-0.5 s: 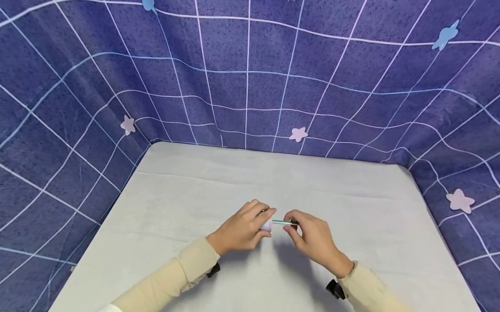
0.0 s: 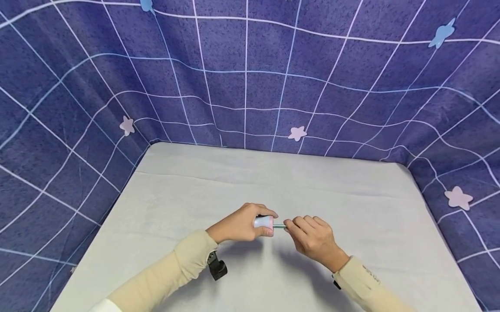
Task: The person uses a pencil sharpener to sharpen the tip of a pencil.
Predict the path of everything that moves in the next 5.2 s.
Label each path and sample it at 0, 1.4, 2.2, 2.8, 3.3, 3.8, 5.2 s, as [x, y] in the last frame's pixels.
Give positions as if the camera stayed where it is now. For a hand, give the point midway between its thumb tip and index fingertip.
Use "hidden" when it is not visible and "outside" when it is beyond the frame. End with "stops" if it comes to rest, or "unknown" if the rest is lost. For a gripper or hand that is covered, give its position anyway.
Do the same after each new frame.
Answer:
right hand: [281, 224] [282, 218] [276, 235] [283, 221] [280, 230] [277, 230] [275, 225]

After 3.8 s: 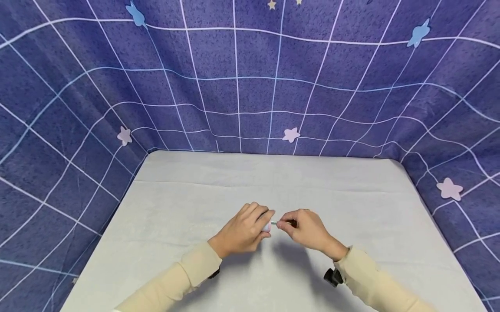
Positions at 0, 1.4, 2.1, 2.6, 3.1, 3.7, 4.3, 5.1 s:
light blue and pink pencil sharpener: [266, 227] [262, 225] [260, 216] [261, 218] [261, 220] [262, 222] [265, 231] [262, 225]
right hand: [272, 228] [270, 224] [276, 215] [275, 238] [274, 220] [273, 224] [272, 234] [273, 225]

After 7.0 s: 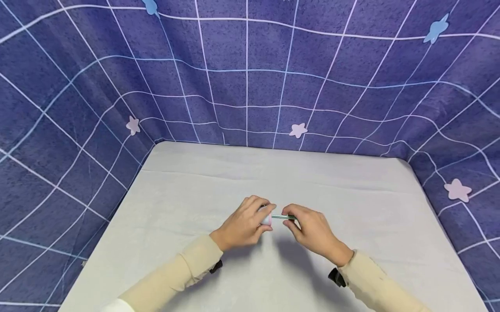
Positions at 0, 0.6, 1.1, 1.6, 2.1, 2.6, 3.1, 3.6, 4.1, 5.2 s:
green pencil: [284, 217] [283, 222] [280, 231] [280, 224] [280, 239] [282, 216] [282, 216] [280, 216] [279, 223] [280, 226]
left hand: [270, 217] [272, 224] [271, 228] [270, 224] [272, 237] [269, 217] [272, 219] [270, 217] [272, 225] [271, 227]
right hand: [277, 220] [277, 224] [275, 237] [279, 223] [278, 244] [279, 217] [276, 221] [278, 216] [275, 223] [274, 230]

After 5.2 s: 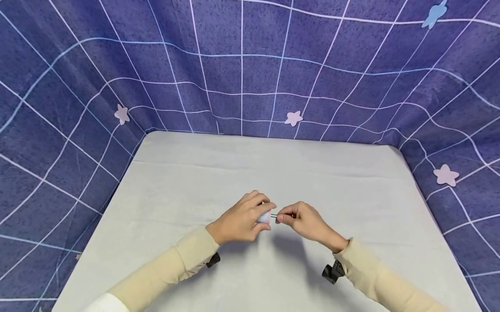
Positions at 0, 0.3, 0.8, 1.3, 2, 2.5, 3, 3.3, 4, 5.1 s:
light blue and pink pencil sharpener: [264, 218] [264, 207] [264, 210] [264, 210] [263, 210] [264, 208] [266, 207] [262, 211] [273, 238] [267, 223]
green pencil: [277, 216] [283, 206] [277, 208] [278, 209] [280, 211] [281, 222] [285, 206] [281, 210] [281, 234] [283, 222]
left hand: [268, 217] [270, 209] [271, 210] [271, 206] [270, 212] [275, 221] [269, 207] [267, 210] [276, 233] [272, 222]
right hand: [271, 220] [278, 207] [273, 210] [273, 213] [280, 209] [278, 228] [278, 207] [280, 209] [280, 236] [277, 223]

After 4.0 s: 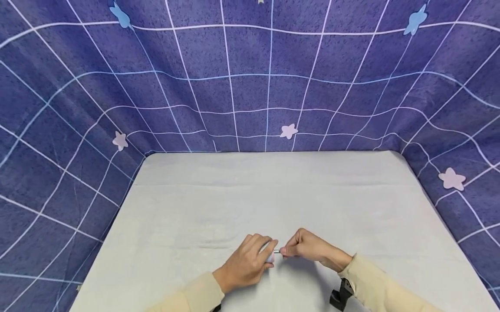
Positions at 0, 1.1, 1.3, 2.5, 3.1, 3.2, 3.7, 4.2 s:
light blue and pink pencil sharpener: [270, 257] [262, 240] [269, 244] [266, 244] [258, 226] [256, 225] [269, 238] [262, 230]
green pencil: [279, 251] [279, 239] [281, 239] [277, 238] [277, 224] [275, 227] [279, 234] [281, 226]
left hand: [272, 250] [269, 239] [272, 239] [269, 239] [264, 226] [264, 228] [273, 235] [265, 226]
right hand: [277, 253] [273, 240] [277, 246] [275, 245] [274, 226] [275, 224] [277, 240] [273, 232]

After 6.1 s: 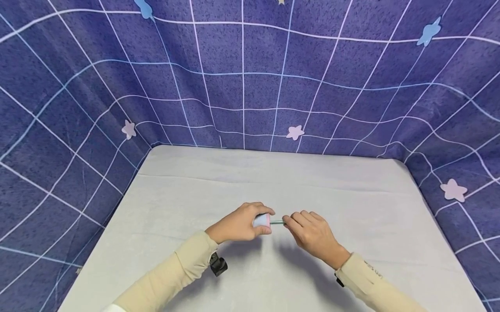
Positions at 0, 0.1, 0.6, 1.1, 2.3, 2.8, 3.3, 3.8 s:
light blue and pink pencil sharpener: [262, 221] [262, 222] [268, 229] [269, 231] hidden [265, 224] [269, 230] [271, 235]
green pencil: [280, 223] [279, 223] [283, 228] [286, 227] [282, 233] [282, 222] [281, 228] [279, 229]
left hand: [268, 222] [268, 223] [272, 228] [271, 228] [275, 231] [272, 224] [274, 230] [272, 230]
right hand: [279, 222] [279, 223] [278, 231] [277, 232] [280, 239] [278, 222] [277, 228] [274, 234]

